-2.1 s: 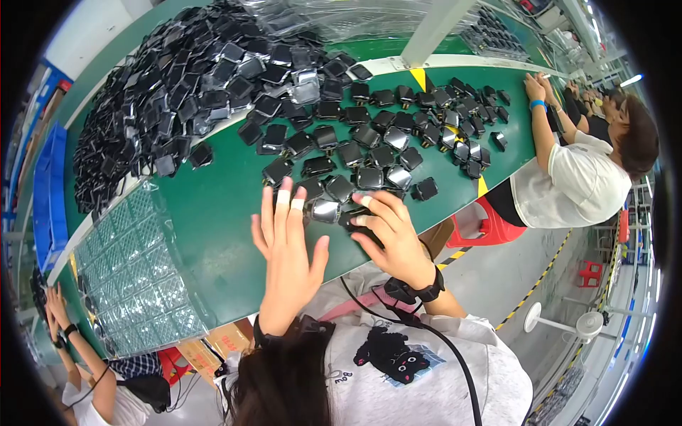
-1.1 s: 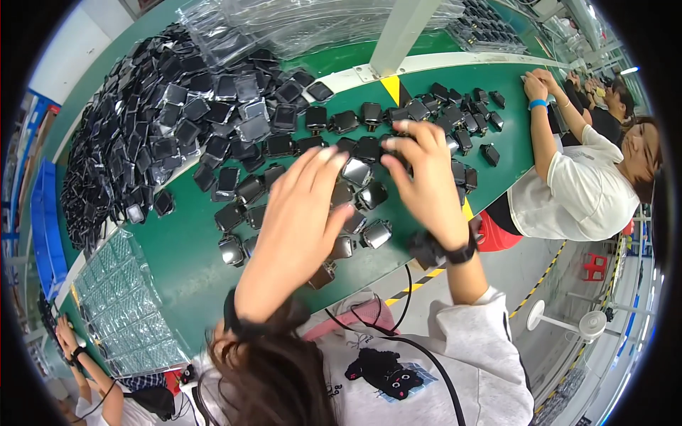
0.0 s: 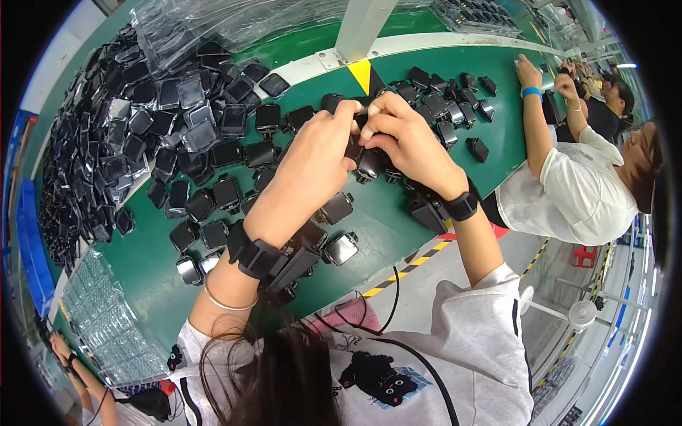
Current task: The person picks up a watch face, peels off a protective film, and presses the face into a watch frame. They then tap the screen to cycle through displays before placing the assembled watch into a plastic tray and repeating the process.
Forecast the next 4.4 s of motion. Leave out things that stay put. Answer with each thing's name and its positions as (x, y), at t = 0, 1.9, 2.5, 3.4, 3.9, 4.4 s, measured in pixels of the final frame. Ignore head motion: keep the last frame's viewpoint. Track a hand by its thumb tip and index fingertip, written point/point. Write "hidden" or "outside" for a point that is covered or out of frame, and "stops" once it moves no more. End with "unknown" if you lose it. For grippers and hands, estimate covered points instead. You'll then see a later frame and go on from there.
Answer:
left hand: (351, 163)/(356, 113) (383, 168)/(399, 116) (400, 183)/(422, 117) (420, 201)/(441, 144) (413, 204)/(434, 150) (443, 183)/(461, 137)
right hand: (375, 140)/(365, 124) (406, 147)/(411, 147) (410, 182)/(406, 171) (445, 184)/(443, 179) (430, 191)/(436, 185) (461, 163)/(466, 172)

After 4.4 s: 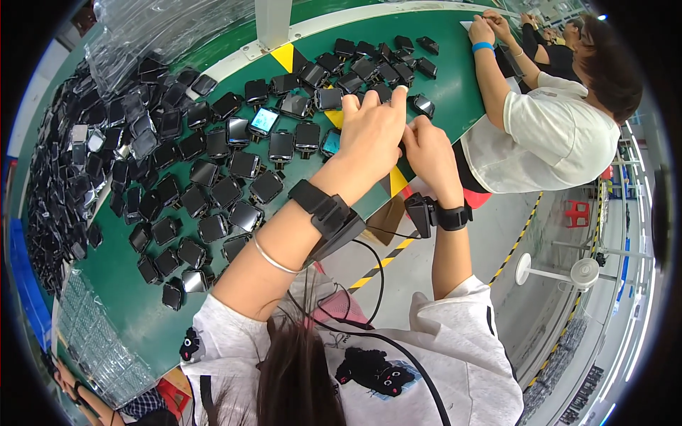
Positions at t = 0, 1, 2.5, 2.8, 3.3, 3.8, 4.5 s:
black smartwatch body: (409, 130) (397, 137) stops
left hand: (393, 147)/(400, 94) (362, 157)/(377, 108) (363, 143)/(370, 121) (359, 140)/(369, 116) (356, 143)/(365, 119) (362, 140)/(370, 114) unknown
right hand: (411, 124)/(419, 132) (370, 203)/(364, 208) (439, 120)/(453, 116) (412, 174)/(410, 179) (370, 218)/(369, 225) (417, 185)/(417, 194) (378, 213)/(375, 218)

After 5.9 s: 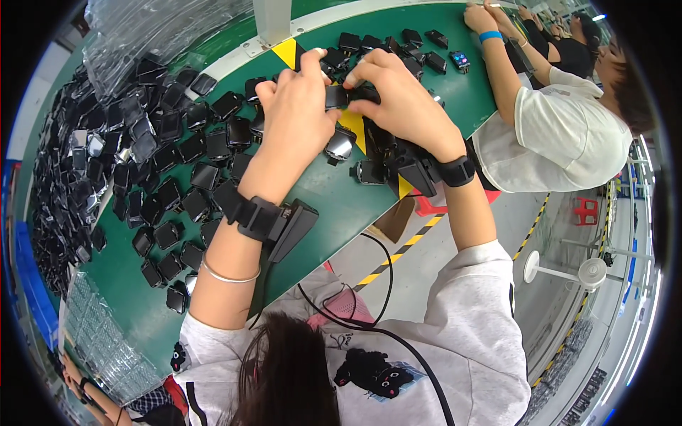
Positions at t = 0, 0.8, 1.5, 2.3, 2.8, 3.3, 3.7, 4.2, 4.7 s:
left hand: (332, 109)/(320, 59) (355, 108)/(351, 55) (359, 114)/(346, 64) (347, 86)/(343, 37) (357, 90)/(355, 44) (374, 70)/(356, 31) (364, 72)/(355, 35) (379, 101)/(376, 50) (382, 100)/(389, 51)
right hand: (359, 94)/(357, 80) (377, 99)/(366, 92) (384, 77)/(383, 73) (363, 67)/(375, 70) (363, 75)/(374, 76) (381, 49)/(388, 52) (382, 54)/(388, 54) (387, 86)/(391, 80) (412, 69)/(414, 62)

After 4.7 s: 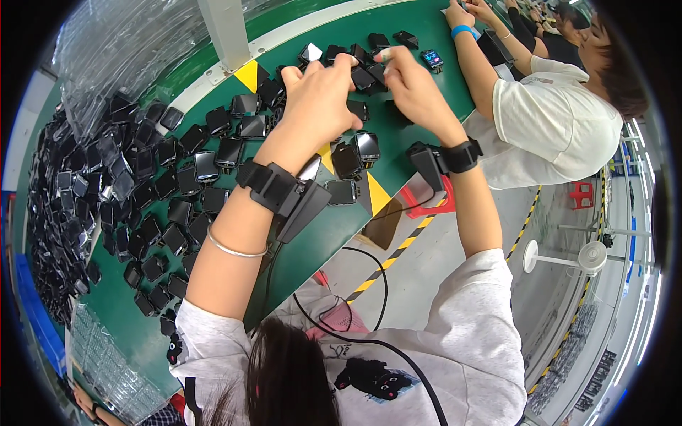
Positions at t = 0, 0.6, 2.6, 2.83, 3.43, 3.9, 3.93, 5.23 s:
left hand: (347, 113)/(349, 60) (345, 87)/(362, 56) (367, 103)/(386, 85) (367, 94)/(383, 86) (386, 112)/(397, 109) (343, 275)/(351, 266) (343, 276)/(351, 266) (323, 73)/(328, 55)
right hand: (375, 76)/(377, 68) (360, 98)/(368, 86) (373, 200)/(369, 201) (357, 214)/(357, 216) (373, 212)/(369, 217) (371, 258)/(359, 255) (362, 263)/(354, 258) (447, 168)/(443, 162)

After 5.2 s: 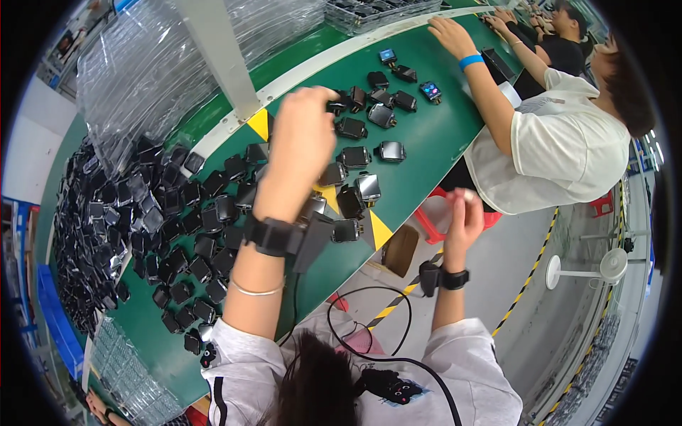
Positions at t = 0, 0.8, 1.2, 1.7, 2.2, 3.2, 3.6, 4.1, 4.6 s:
left hand: (328, 118)/(331, 101) (295, 141)/(269, 112) (233, 136)/(214, 114) (271, 175)/(239, 126) (251, 155)/(231, 115) (312, 108)/(316, 73) (312, 103)/(314, 74) (310, 105)/(302, 81) (309, 106)/(301, 80)
right hand: (453, 198)/(449, 193) (292, 123)/(287, 115) (300, 124)/(293, 123) (277, 161)/(269, 152) (275, 132)/(272, 125) (337, 77)/(338, 80) (327, 94)/(340, 94) (333, 81)/(342, 83) (319, 91)/(326, 87)

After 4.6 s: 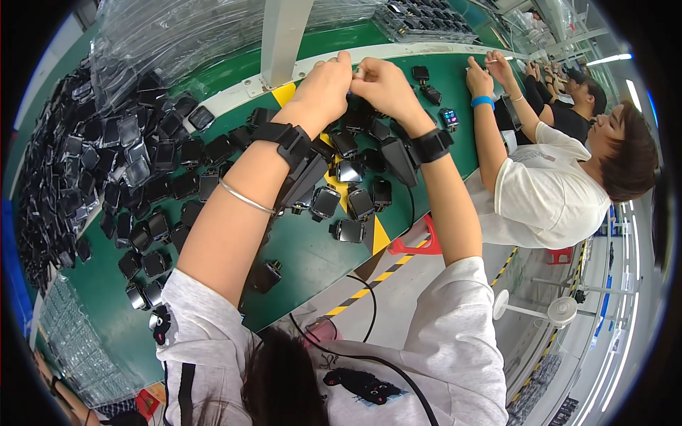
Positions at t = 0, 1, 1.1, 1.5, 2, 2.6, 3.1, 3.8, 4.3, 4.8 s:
clear protective film: (357, 73) (389, 83) (382, 97) hidden hidden hidden hidden hidden hidden hidden
left hand: (337, 95)/(340, 67) (346, 93)/(351, 66) (362, 97)/(367, 72) (360, 101)/(364, 78) (385, 112)/(387, 89) (387, 118)/(395, 81) (393, 129)/(402, 94) (401, 131)/(413, 97) (390, 251)/(409, 184) (140, 329)/(140, 321)
right hand: (353, 84)/(360, 82) (389, 80)/(395, 86) (387, 89)/(393, 93) (375, 94)/(380, 93) (396, 105)/(406, 107) (418, 108)/(429, 119) (402, 125)/(408, 126) (412, 125)/(414, 123) (385, 223)/(385, 223) (341, 231)/(338, 232)

